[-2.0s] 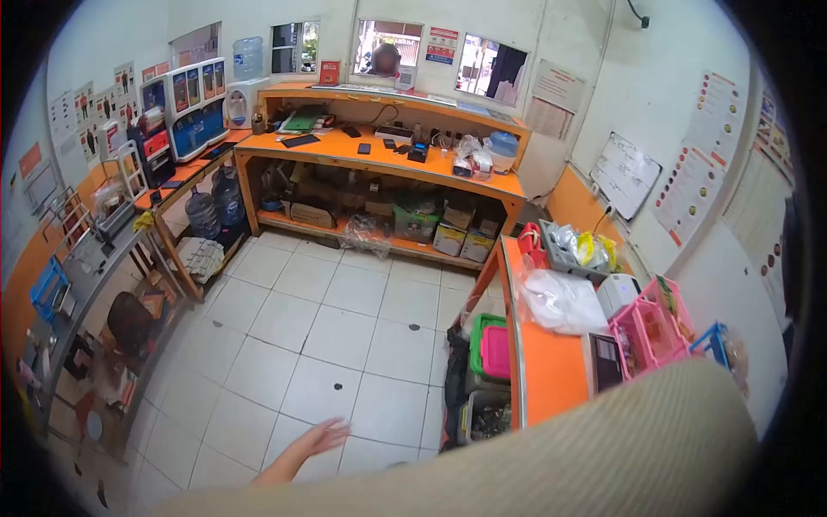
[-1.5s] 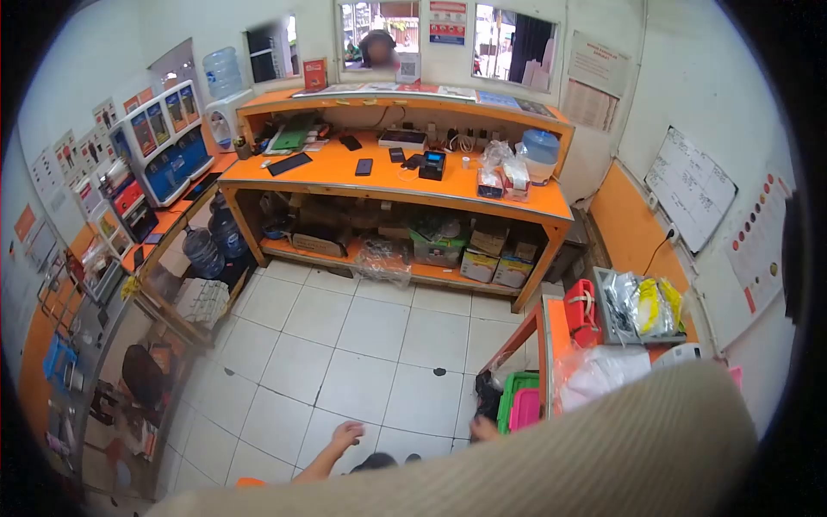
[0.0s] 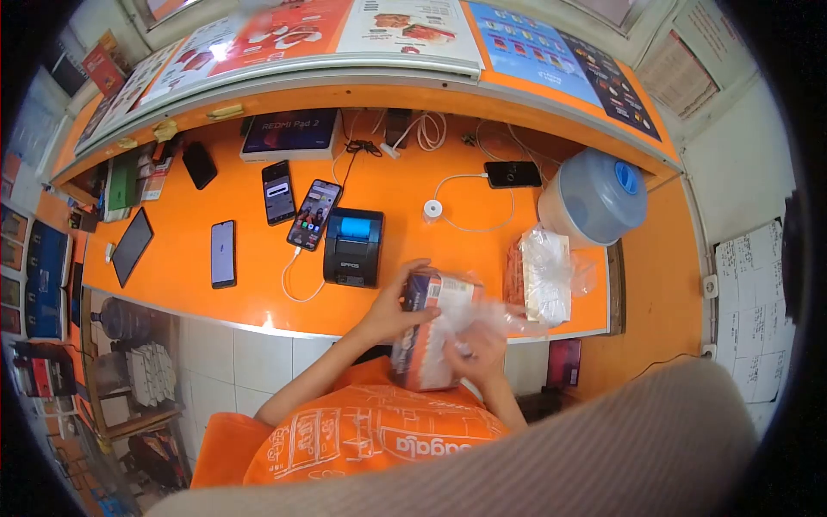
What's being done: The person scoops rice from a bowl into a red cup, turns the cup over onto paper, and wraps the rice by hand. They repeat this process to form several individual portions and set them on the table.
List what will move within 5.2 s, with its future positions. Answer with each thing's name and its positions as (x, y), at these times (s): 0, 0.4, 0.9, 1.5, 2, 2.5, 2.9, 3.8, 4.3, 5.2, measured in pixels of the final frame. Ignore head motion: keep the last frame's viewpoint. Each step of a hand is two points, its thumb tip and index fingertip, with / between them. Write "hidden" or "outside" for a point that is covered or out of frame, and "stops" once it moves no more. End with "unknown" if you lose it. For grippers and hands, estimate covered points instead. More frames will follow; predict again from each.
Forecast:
food box in clear plastic bag: (433, 330) (441, 308) (440, 299) (354, 263) (133, 36) (186, 28) (160, 34) hidden hidden hidden
food box in clear plastic bag: (541, 277) (541, 277) (541, 277) (541, 277) (541, 277) (541, 277) (541, 277) (450, 277) hidden hidden
left hand: (435, 315)/(424, 262) (415, 319)/(420, 260) (418, 303)/(422, 251) (294, 261)/(291, 231) (237, 308)/(239, 303) (212, 285)/(216, 282) (213, 296)/(218, 291) (296, 408)/(302, 391) outside unknown
right hand: (449, 337)/(459, 337) (423, 347)/(423, 332) (419, 346)/(422, 331) (330, 210)/(347, 207) outside (180, 5)/outside (359, 171)/(392, 150) (473, 281)/(499, 260) outside outside

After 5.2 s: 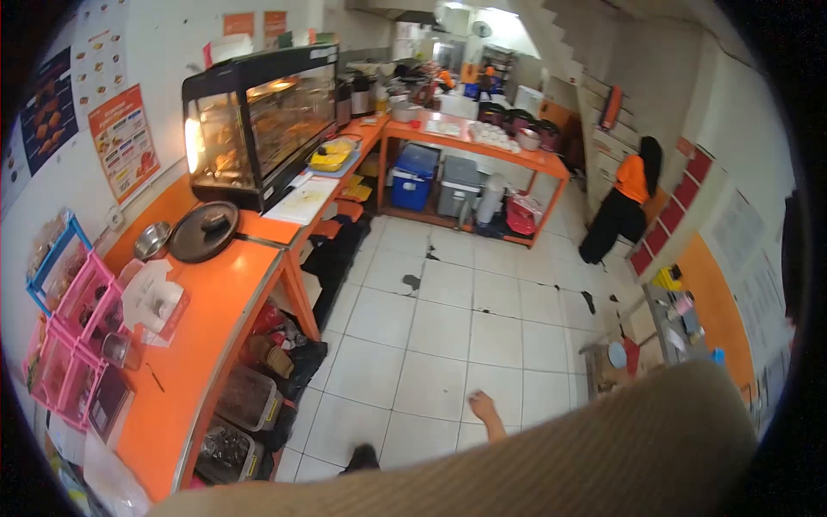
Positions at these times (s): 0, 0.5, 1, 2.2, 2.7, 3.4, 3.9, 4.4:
left hand: (403, 446)/(426, 444) (408, 215)/(421, 227) (438, 135)/(444, 146) (435, 133)/(435, 132) (434, 133)/(434, 132) (428, 124)/(427, 125) (442, 122)/(440, 120) (440, 119)/(441, 115)
right hand: (467, 403)/(468, 403) (434, 347)/(437, 345) (474, 265)/(478, 272) (452, 131)/(452, 133) (450, 126)/(451, 125) (454, 129)/(455, 132) (457, 127)/(457, 129) (453, 120)/(451, 120)

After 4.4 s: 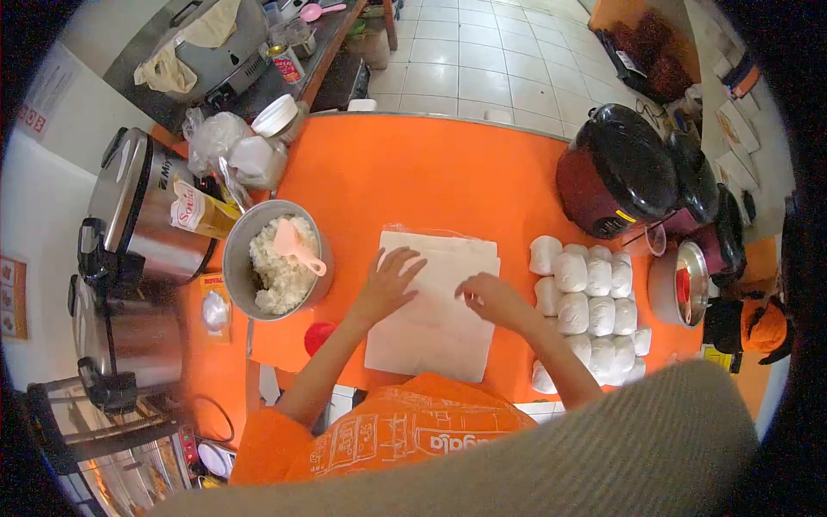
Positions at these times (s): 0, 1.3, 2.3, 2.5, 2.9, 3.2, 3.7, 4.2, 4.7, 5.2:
red cup: (318, 339) (318, 339) (318, 339) (318, 339) (318, 339) (318, 339) (318, 339) (317, 336) (225, 353) (225, 291)
white paper wrapper with rice portion: (434, 300) (443, 295) (509, 363) (530, 353) (664, 316) (640, 309) (633, 273) hidden hidden hidden
left hand: (415, 291)/(421, 267) (418, 297)/(427, 280) (469, 354)/(489, 347) (489, 368)/(505, 340) (462, 369)/(471, 343) (432, 357)/(439, 332) (445, 345)/(454, 318) (224, 324)/(224, 308) (191, 359)/(228, 322) (200, 307)/(222, 272)
right hand: (472, 299)/(463, 292) (465, 300)/(467, 294) (529, 355)/(487, 331) (552, 348)/(514, 325) (663, 315)/(664, 309) (642, 305)/(650, 309) (577, 297)/(591, 283) (329, 363)/(322, 350) (287, 268)/(298, 258) (270, 252)/(280, 246)

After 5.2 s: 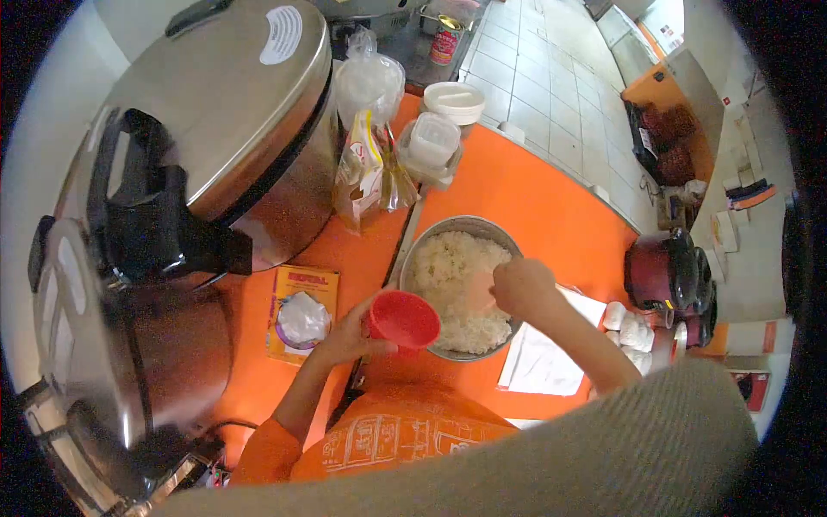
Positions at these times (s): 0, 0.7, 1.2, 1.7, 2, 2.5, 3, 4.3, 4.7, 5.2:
red cup: (403, 321) (403, 321) (441, 306) (437, 305) (421, 282) (408, 284) (454, 307) (446, 305) (450, 315) (444, 302)
pink rice paddle: (481, 290) (443, 298) (481, 302) (470, 321) (453, 284) (467, 308) (474, 318) (466, 319) (481, 321) (472, 303)
left hand: (396, 351)/(392, 290) (407, 355)/(395, 297) (446, 341)/(447, 283) (447, 338)/(454, 282) (445, 322)/(430, 258) (434, 328)/(422, 260) (473, 346)/(481, 293) (467, 353)/(487, 294) (469, 371)/(468, 284) (471, 365)/(478, 287)
right hand: (487, 285)/(504, 283) (454, 302)/(459, 296) (509, 324)/(518, 325) (492, 344)/(504, 336) (476, 297)/(489, 295) (490, 329)/(500, 321) (493, 367)/(504, 360) (506, 371)/(490, 371) (513, 354)/(493, 372) (517, 354)/(497, 357)

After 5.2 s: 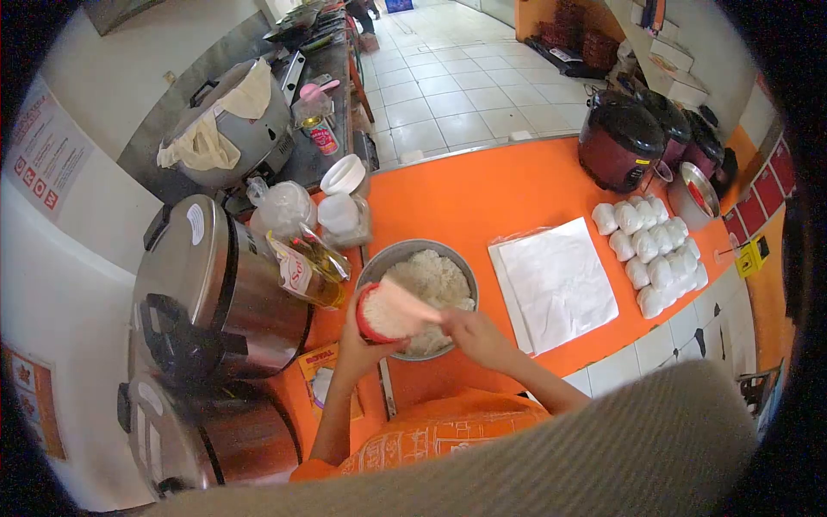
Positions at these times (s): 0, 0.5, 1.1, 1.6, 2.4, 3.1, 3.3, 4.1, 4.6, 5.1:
red cup: (382, 314) (382, 316) (370, 314) (362, 318) (533, 295) (617, 260) (621, 261) (618, 252) stops
pink rice paddle: (410, 302) (400, 312) (387, 308) (379, 322) (429, 309) stops
white paper wrapper with rice portion: (557, 284) (557, 284) (557, 284) (557, 284) (557, 284) (557, 284) (554, 285) (564, 323) (563, 318) (558, 312)
left hand: (408, 345)/(373, 288) (406, 339)/(367, 287) (399, 333)/(349, 288) (388, 340)/(337, 296) (423, 372)/(374, 280) (557, 343)/(555, 336) (547, 341)/(545, 336) (537, 342)/(524, 334) (569, 324)/(555, 301) (572, 325)/(553, 296)
right hand: (444, 317)/(446, 330) (428, 328)/(431, 342) (413, 328)/(414, 335) (404, 345)/(401, 343) (550, 275)/(533, 269) (610, 266)/(628, 243) (611, 286)/(620, 269) (604, 310)/(601, 314) (607, 325)/(608, 321) (582, 268)/(578, 255)

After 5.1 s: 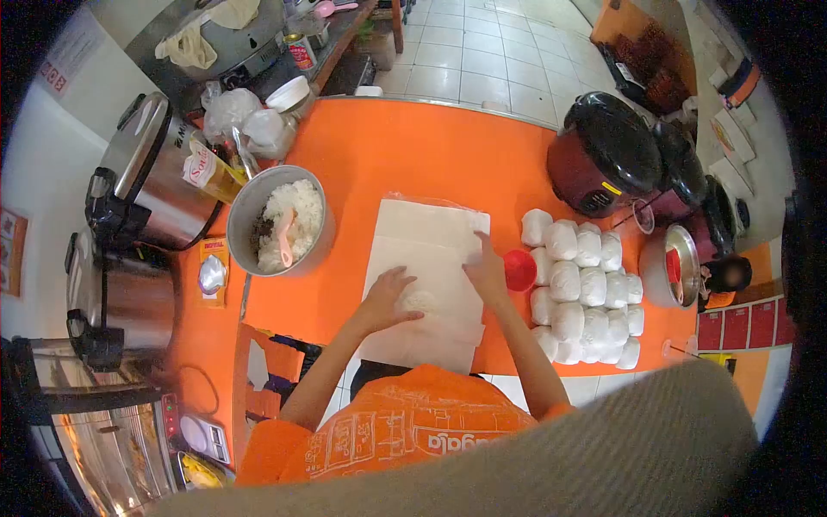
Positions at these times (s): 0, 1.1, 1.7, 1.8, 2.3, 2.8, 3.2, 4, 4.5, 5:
red cup: (518, 270) (518, 270) (518, 270) (518, 270) (518, 270) (518, 270) (518, 270) (518, 270) (406, 245) (187, 231)
white paper wrapper with rice portion: (424, 297) (420, 305) (426, 314) (430, 317) (464, 321) (565, 288) (637, 261) (628, 247) hidden hidden
left hand: (420, 317)/(414, 276) (390, 315)/(396, 297) (409, 307)/(409, 300) (414, 312)/(412, 304) (451, 311)/(454, 299) (527, 321)/(551, 290) (485, 312)/(497, 294) (431, 301)/(441, 266) (332, 275)/(332, 231) (186, 246)/(189, 224)
right hand: (466, 265)/(471, 249) (452, 317)/(453, 307) (442, 324)/(446, 318) (441, 324)/(446, 315) (490, 311)/(456, 300) (597, 280)/(565, 259) (639, 252)/(655, 257) (618, 246)/(634, 234) (405, 276)/(407, 258) (281, 238)/(289, 238)

